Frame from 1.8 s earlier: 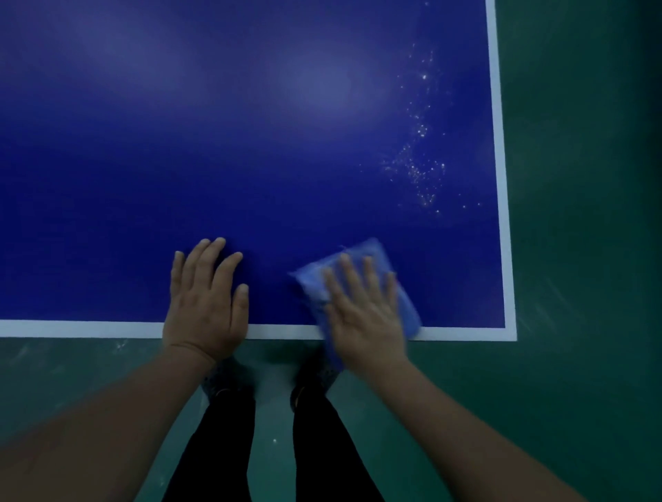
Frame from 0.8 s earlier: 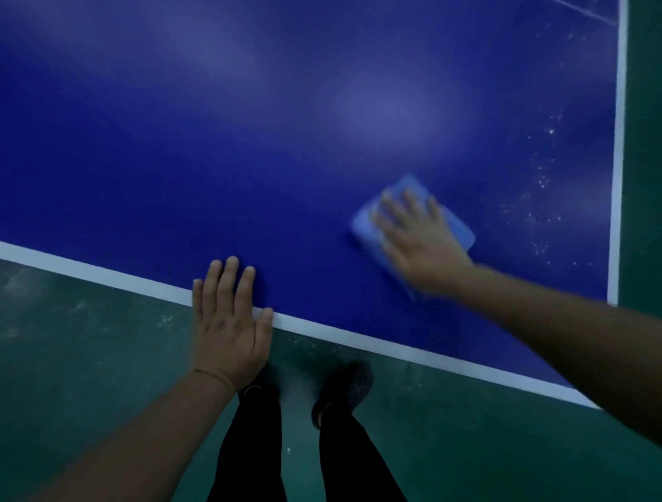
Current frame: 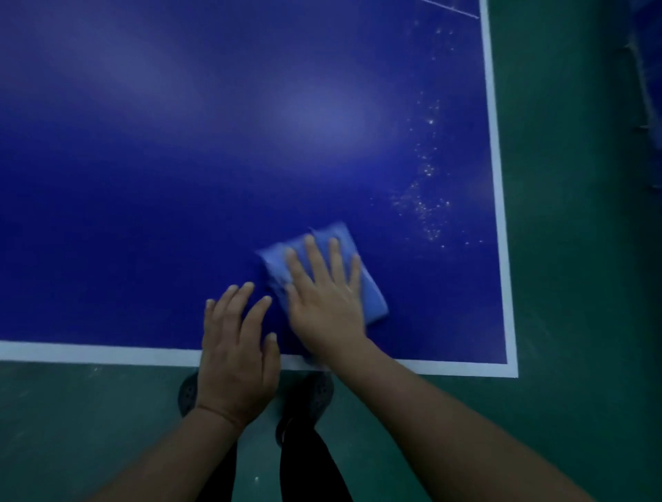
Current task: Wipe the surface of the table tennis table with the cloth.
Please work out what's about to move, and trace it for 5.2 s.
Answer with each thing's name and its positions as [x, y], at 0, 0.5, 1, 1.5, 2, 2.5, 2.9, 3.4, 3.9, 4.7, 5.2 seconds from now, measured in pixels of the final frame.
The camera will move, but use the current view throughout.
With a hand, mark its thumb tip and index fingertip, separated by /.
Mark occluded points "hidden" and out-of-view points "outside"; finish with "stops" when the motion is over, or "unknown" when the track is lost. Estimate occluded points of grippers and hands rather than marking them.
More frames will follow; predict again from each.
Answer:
blue cloth: [323, 288] [443, 288] [490, 286] [401, 282] [491, 276] [489, 211] [491, 199] [446, 100] [476, 112] [482, 217] [473, 176]
left hand: [270, 331]/[262, 298] [340, 326]/[329, 292] [340, 324]/[328, 291] [336, 319]/[325, 290] [368, 330]/[341, 301] [415, 296]/[374, 277] [401, 298]/[370, 279] [401, 297]/[369, 280] [400, 300]/[368, 281] [402, 299]/[367, 280] [421, 250]/[379, 249]
right hand: [291, 284]/[293, 249] [420, 276]/[428, 246] [466, 278]/[469, 249] [371, 291]/[375, 254] [462, 269]/[466, 238] [464, 210]/[461, 182] [466, 209]/[452, 181] [424, 96]/[417, 74] [456, 111]/[447, 88] [473, 240]/[445, 222] [466, 196]/[437, 184]

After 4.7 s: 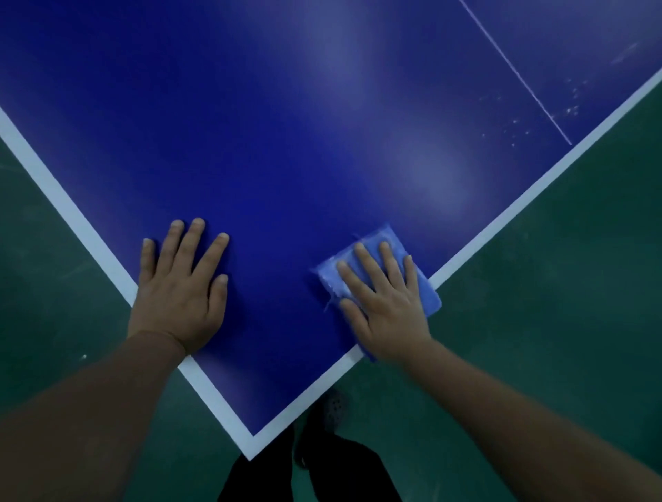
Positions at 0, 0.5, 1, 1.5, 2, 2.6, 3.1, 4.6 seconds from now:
blue cloth: [376, 290] [409, 251] [467, 198] [382, 125] [443, 162] [486, 186] [485, 170] [567, 92]
left hand: [220, 274]/[216, 234] [278, 251]/[251, 219] [393, 210]/[362, 184] [387, 210]/[353, 184] [390, 207]/[356, 186] [390, 207]/[356, 185] [397, 207]/[375, 183] [522, 142]/[488, 127]
right hand: [344, 298]/[343, 264] [380, 258]/[372, 228] [442, 201]/[433, 175] [360, 130]/[350, 104] [423, 167]/[415, 142] [463, 196]/[449, 172] [461, 182]/[447, 156] [547, 92]/[536, 72]

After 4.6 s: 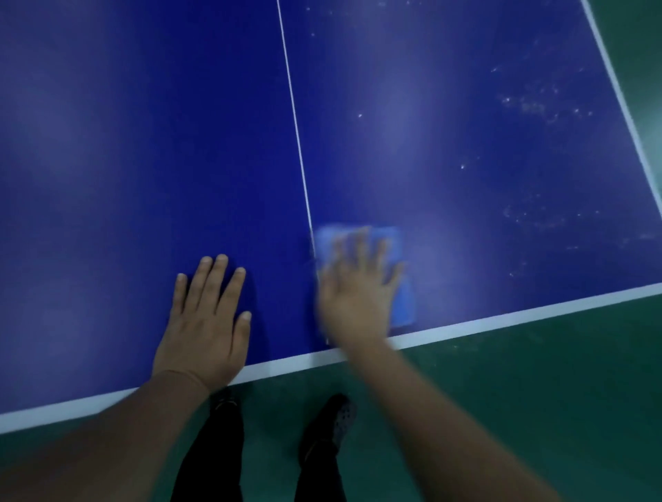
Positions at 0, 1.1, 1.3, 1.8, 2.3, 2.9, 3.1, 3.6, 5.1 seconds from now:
blue cloth: [364, 279] [352, 260] [317, 165] [452, 97] [437, 80] [429, 10] [334, 51] [337, 67] [489, 168]
left hand: [244, 310]/[233, 270] [249, 309]/[237, 270] [248, 251]/[234, 218] [254, 129]/[228, 104] [251, 133]/[232, 113] [249, 138]/[232, 116] [250, 139]/[232, 118] [252, 137]/[232, 119] [333, 214]/[313, 192]
right hand: [333, 266]/[345, 237] [314, 267]/[315, 235] [283, 171]/[278, 144] [430, 76]/[442, 63] [412, 63]/[422, 51] outside [307, 56]/[301, 38] [315, 79]/[303, 60] [460, 168]/[457, 145]

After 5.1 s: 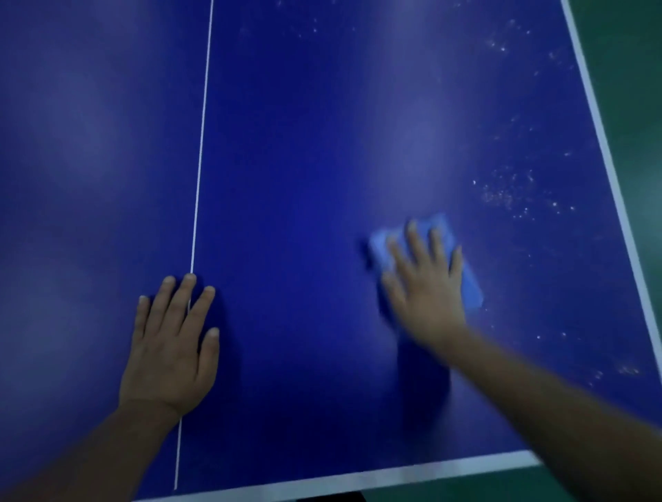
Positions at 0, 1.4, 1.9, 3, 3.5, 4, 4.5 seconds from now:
blue cloth: [424, 275] [523, 409] [528, 415] [630, 314] [643, 331] [613, 322] [578, 394]
left hand: [210, 326]/[203, 290] [201, 451]/[188, 398] [205, 454]/[189, 399] [452, 420]/[430, 375] [455, 421]/[431, 376] [453, 421]/[430, 376] [448, 418]/[423, 372]
right hand: [388, 272]/[393, 241] [496, 380]/[518, 354] [495, 388]/[514, 356] [601, 303]/[605, 277] [615, 319]/[620, 291] [582, 306]/[597, 279] [541, 391]/[540, 352]

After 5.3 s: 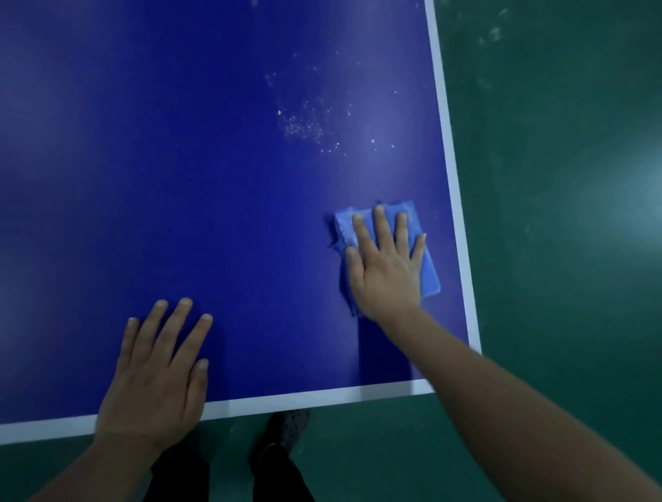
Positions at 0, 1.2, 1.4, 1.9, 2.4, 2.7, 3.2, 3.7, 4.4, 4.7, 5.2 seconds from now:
blue cloth: [386, 256] [355, 350] [471, 341] [339, 350] [444, 294] [419, 176] [227, 181] [363, 143] [425, 121] [391, 173] [388, 265]
left hand: [204, 353]/[198, 318] [204, 360]/[198, 316] [205, 358]/[199, 313] [204, 360]/[199, 316] [205, 358]/[199, 317] [210, 339]/[189, 315] [288, 289]/[252, 275] [291, 289]/[254, 278] [290, 284]/[254, 276] [290, 286]/[255, 274] [280, 301]/[243, 278]
right hand: [351, 250]/[359, 221] [356, 355]/[341, 317] [457, 333]/[449, 305] [329, 359]/[317, 326] [429, 294]/[425, 269] [409, 180]/[400, 159] [216, 199]/[191, 176] [356, 149]/[341, 129] [414, 122]/[398, 111] [383, 179]/[363, 168] [395, 278]/[373, 288]

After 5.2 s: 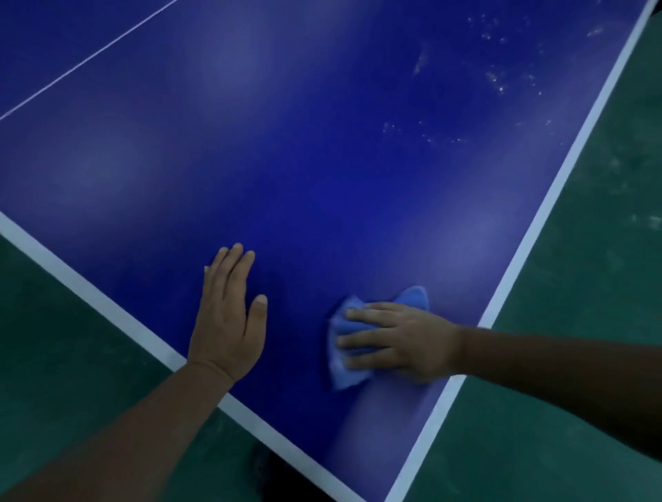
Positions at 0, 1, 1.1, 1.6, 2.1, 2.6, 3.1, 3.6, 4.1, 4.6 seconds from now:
blue cloth: [372, 335] [381, 467] [390, 461] [390, 299] [480, 217] [372, 190] [553, 141] [566, 143] [559, 149] [549, 132]
left hand: [257, 291]/[247, 253] [281, 334]/[274, 294] [281, 336]/[274, 294] [286, 336]/[267, 298] [383, 261]/[345, 243] [377, 257]/[337, 243] [381, 257]/[348, 242] [384, 258]/[354, 240] [386, 258]/[353, 241] [422, 187]/[381, 177]
right hand: [368, 351]/[345, 346] [382, 498]/[347, 477] [394, 485]/[359, 470] [385, 314]/[361, 293] [469, 228]/[451, 210] [361, 204]/[344, 177] [541, 131]/[544, 120] [559, 137]/[559, 124] [554, 141]/[547, 131] [539, 133]/[528, 118]

